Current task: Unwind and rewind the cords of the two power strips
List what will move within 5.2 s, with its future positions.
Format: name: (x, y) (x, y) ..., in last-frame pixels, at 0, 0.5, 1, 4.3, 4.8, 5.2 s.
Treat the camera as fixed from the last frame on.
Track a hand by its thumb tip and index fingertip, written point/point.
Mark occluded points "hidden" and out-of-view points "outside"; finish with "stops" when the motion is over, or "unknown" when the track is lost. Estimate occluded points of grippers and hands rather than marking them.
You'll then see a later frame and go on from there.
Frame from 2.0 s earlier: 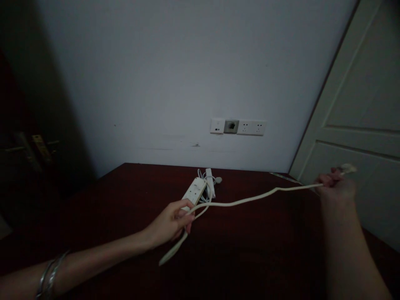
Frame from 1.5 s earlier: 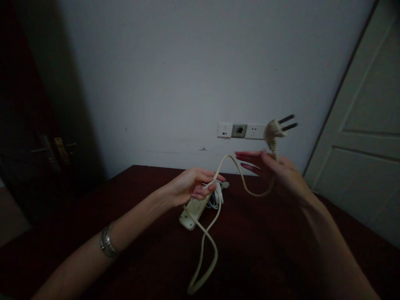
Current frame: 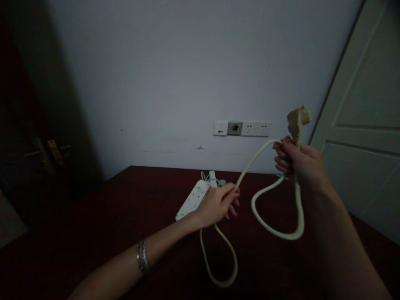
cream power strip with cord and plug: (192, 202) (195, 203) (185, 199) (167, 224) (172, 229) (171, 226)
left hand: (241, 195)/(242, 199) (201, 212)/(195, 186) (188, 201)/(191, 194) unknown
right hand: (279, 139)/(277, 149) (289, 138)/(286, 147) (311, 138)/(310, 144) (253, 170)/(253, 178) (240, 153)/(239, 160) (291, 150)/(292, 149)

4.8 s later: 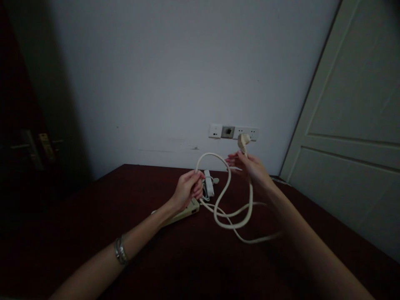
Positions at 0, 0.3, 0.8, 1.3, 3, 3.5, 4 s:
left hand: (201, 172)/(204, 179) (167, 174)/(171, 191) (174, 234)/(167, 246) (185, 233)/(189, 236) unknown
right hand: (236, 150)/(234, 157) (275, 151)/(275, 150) unknown

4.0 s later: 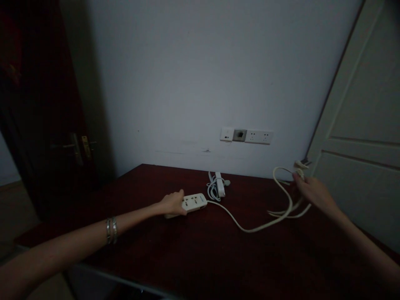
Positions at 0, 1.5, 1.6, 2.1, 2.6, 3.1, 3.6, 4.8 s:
cream power strip with cord and plug: (186, 205) (195, 155) (199, 160) (222, 196) (235, 181) (208, 151) (209, 175) (233, 185)
left hand: (186, 215)/(183, 199) (195, 164)/(193, 152) (197, 170)/(198, 158) (206, 203)/(225, 187) (220, 200)/(230, 174) (209, 161)/(206, 148) (204, 186)/(208, 174) (224, 202)/(228, 170)
right hand: (292, 176)/(299, 189) (220, 198)/(221, 207) (220, 206)/(223, 214) (261, 168)/(259, 178) (259, 166)/(256, 172) (249, 182)/(242, 188) (247, 188)/(240, 192) (236, 172)/(236, 179)

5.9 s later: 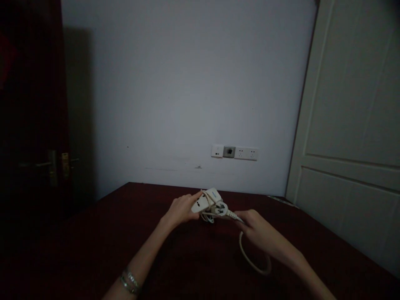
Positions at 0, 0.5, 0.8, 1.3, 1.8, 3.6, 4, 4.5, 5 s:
cream power strip with cord and plug: (202, 204) (231, 250) (223, 222) (210, 205) (205, 203) (196, 199) (221, 226) (265, 298) (207, 221)
left hand: (198, 216)/(203, 192) (211, 265)/(231, 230) (213, 244)/(220, 200) (208, 218)/(207, 188) (204, 212)/(202, 190) (191, 216)/(194, 195) (214, 249)/(221, 221) outside/(267, 288) (191, 231)/(207, 217)
right hand: (232, 219)/(231, 228) (240, 202)/(242, 210) (232, 201)/(234, 208) (215, 207)/(222, 213) (214, 211)/(214, 218) (302, 35)/(294, 31) (279, 33)/(269, 30) unknown

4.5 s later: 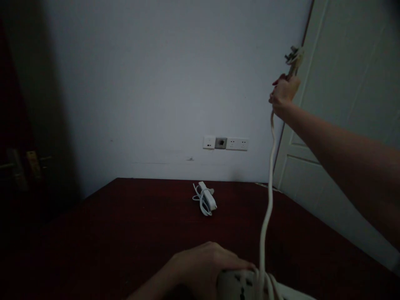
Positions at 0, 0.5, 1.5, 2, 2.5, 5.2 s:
cream power strip with cord and plug: (256, 288) (200, 216) (177, 185) (205, 205) (211, 209) (194, 196)
left hand: outside/(257, 277) (183, 235)/(200, 215) (177, 188)/(169, 175) (203, 218)/(199, 196) (209, 224)/(202, 192) (196, 208)/(189, 190)

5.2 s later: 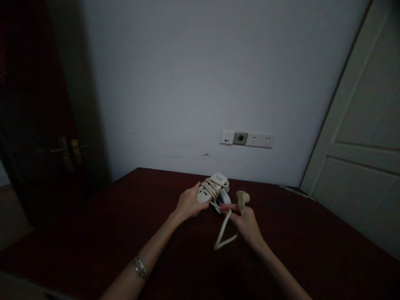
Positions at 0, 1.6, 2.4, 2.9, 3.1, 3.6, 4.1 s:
cream power strip with cord and plug: (208, 191) (224, 200) (195, 181) (192, 179) (192, 182) (218, 209) (232, 235)
left hand: (210, 203)/(203, 183) (216, 221)/(215, 185) (191, 180)/(201, 181) (186, 176)/(199, 179) (188, 178)/(199, 183) (214, 220)/(217, 196) (225, 247)/(228, 226)
right hand: (223, 209)/(221, 208) (253, 185)/(258, 198) (236, 217)/(244, 227) (233, 233)/(227, 235) (238, 246)/(232, 249) (239, 257)/(236, 260) (213, 204)/(225, 216)

